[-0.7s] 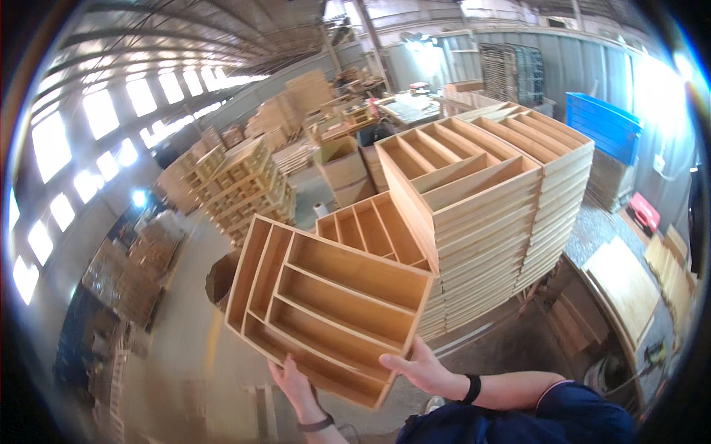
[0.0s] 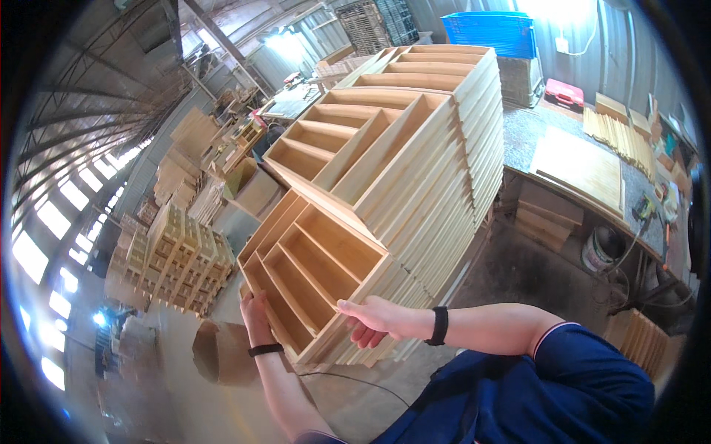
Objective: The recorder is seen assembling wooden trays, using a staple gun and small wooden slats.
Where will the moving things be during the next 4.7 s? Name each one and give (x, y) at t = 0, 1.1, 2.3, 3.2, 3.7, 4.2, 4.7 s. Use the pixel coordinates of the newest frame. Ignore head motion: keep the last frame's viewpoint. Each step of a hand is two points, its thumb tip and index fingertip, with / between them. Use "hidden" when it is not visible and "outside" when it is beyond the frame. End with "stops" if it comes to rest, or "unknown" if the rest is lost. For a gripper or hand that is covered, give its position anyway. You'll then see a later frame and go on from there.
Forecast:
wooden divided cutlery tray: hidden hidden hidden hidden hidden (669, 233) (612, 177)
left hand: (262, 291)/(264, 288) (486, 284)/(485, 283) (623, 296)/(618, 295) (631, 298)/(625, 292) (649, 306)/(639, 310) (635, 232)/(628, 235) (547, 175)/(546, 181)
right hand: (339, 300)/(351, 327) (608, 370)/(607, 372) (589, 398)/(584, 399) unknown

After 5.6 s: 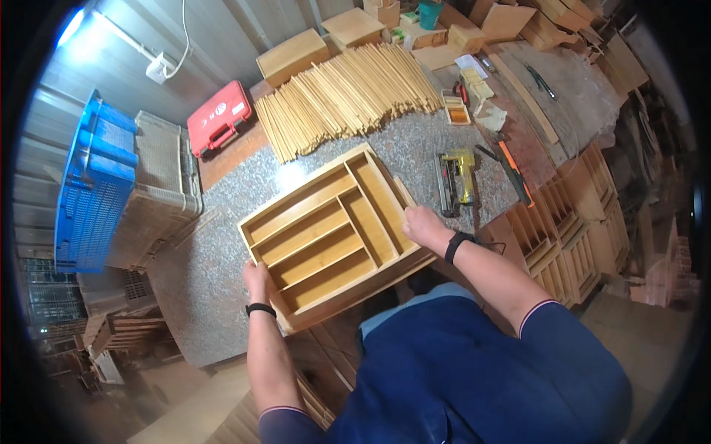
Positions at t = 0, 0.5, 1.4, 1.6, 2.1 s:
left hand: (261, 261)/(262, 262) (271, 264)/(272, 261) outside (333, 49)/(330, 55) (316, 109)/(317, 110)
right hand: (407, 225)/(412, 221) (417, 226)/(423, 225) (423, 222)/(427, 215) (417, 237)/(420, 230) (410, 238)/(417, 230)

